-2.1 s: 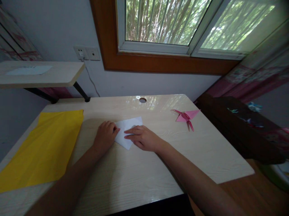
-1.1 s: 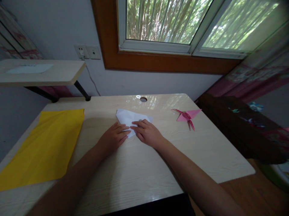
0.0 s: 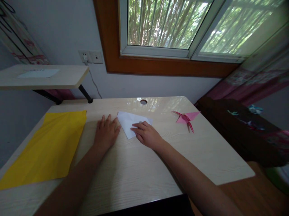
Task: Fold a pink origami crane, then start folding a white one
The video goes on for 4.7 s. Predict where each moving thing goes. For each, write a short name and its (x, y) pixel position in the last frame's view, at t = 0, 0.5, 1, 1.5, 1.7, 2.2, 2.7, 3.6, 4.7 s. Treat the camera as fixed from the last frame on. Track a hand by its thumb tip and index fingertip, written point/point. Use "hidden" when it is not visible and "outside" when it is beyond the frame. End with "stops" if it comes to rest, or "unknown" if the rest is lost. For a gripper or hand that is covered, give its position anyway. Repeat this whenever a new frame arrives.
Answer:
white origami paper: (133, 124) (132, 123) (132, 124) (129, 126) (129, 126) (129, 127) (129, 127) (130, 128) (132, 131)
left hand: (119, 127)/(118, 119) (124, 133)/(129, 127) (125, 135)/(129, 128) (128, 140)/(133, 132) (128, 140)/(132, 131) (128, 140)/(132, 131) (128, 140)/(133, 132) (124, 133)/(125, 129) (119, 130)/(118, 128)
right hand: (137, 134)/(130, 130) (137, 134)/(131, 130) (143, 128)/(139, 125) (141, 130)/(138, 124) (145, 125)/(144, 116) (147, 123)/(146, 118) (147, 122)/(148, 123) (146, 124)/(145, 120) (146, 125)/(146, 125)

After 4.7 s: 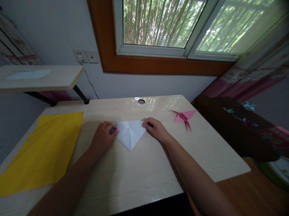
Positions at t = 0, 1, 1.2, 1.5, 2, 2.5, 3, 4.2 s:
left hand: (117, 131)/(116, 129) (114, 132)/(121, 131) (113, 134)/(125, 131) (120, 138)/(127, 135) (120, 134)/(120, 126) (122, 137)/(120, 129) (124, 139)/(118, 135) (120, 131)/(116, 130)
right hand: (144, 125)/(143, 125) (148, 125)/(146, 127) (149, 127)/(146, 128) (147, 128)/(146, 129) (144, 130)/(144, 120) (144, 130)/(145, 120) (144, 130)/(146, 125) (146, 127)/(148, 113)

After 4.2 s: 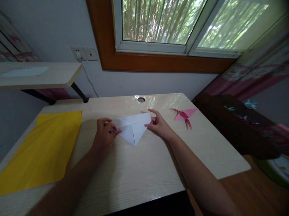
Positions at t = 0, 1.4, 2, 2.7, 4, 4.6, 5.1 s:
white origami paper: (133, 127) (130, 119) (132, 119) (132, 117) (132, 119) (134, 123) (131, 123)
left hand: (120, 129)/(115, 129) (113, 126)/(113, 129) (115, 126)/(115, 127) (116, 125)/(115, 123) (119, 129)/(117, 123) (122, 134)/(120, 133) (124, 136)/(127, 136)
right hand: (146, 126)/(148, 111) (152, 122)/(150, 122) (152, 120)/(153, 122) (149, 121)/(149, 121) (151, 119)/(150, 118) (149, 119)/(149, 118) (139, 137)/(136, 133)

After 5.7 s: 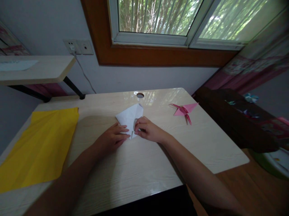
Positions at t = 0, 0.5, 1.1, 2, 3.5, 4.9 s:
right hand: (135, 133)/(136, 133) (135, 131)/(135, 131) (135, 130)/(135, 130) (134, 131)/(134, 131) (135, 131)/(135, 131) (139, 131)/(140, 127)

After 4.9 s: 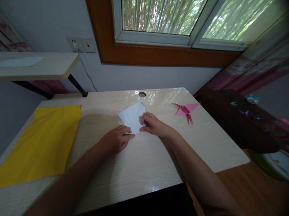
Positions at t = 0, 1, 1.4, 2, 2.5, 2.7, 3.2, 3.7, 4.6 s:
white origami paper: (132, 118) (133, 126) (132, 127) (122, 122) stops
left hand: (128, 140)/(136, 137) (124, 130)/(121, 133) (122, 130)/(127, 126) (127, 138)/(133, 131) (130, 139)/(134, 135) (131, 138)/(131, 137) (130, 135)/(131, 136) (131, 133)/(130, 134) (131, 135)/(130, 131)
right hand: (141, 130)/(142, 125) (149, 121)/(147, 121) (141, 131)/(144, 129) (140, 135)/(139, 133) (137, 131)/(137, 132) (134, 133)/(134, 134) (138, 130)/(135, 131) (136, 135)/(135, 132) (134, 134)/(134, 132)

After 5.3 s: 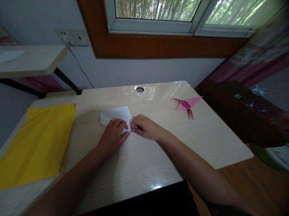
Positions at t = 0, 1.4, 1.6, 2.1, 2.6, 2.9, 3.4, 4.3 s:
white origami paper: (118, 119) (118, 119) (118, 119) (119, 119) (116, 119) (115, 118) (114, 117) (126, 115)
left hand: (129, 132)/(128, 130) (128, 131)/(128, 128) (129, 133)/(129, 128) (126, 133)/(129, 127) (125, 130)/(126, 123) (124, 128)/(127, 122) (122, 127)/(125, 120) (117, 122)/(115, 118)
right hand: (133, 130)/(132, 130) (133, 132)/(136, 129) (134, 131)/(136, 129) (135, 130)/(137, 128) (134, 131)/(132, 127) (133, 130)/(131, 129) (136, 125)/(134, 124) (146, 113)/(146, 115)

